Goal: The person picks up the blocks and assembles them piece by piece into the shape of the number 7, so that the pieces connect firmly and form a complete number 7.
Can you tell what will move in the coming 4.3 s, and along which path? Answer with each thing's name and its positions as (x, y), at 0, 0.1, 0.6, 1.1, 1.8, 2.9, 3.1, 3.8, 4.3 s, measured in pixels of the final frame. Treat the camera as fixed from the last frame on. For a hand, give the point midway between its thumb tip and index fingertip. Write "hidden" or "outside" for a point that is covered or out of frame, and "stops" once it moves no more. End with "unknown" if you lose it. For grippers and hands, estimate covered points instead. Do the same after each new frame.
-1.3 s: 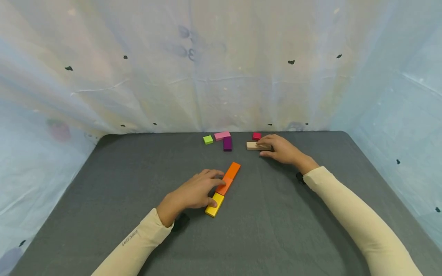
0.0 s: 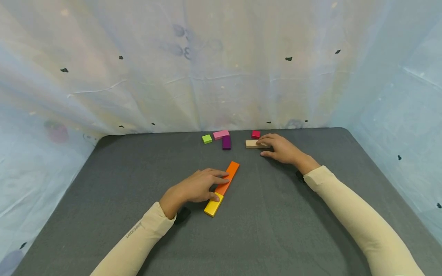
right hand: (256, 150) (256, 149) (254, 146) (254, 145) (254, 145) (256, 144) (258, 140) (263, 142) (254, 146)

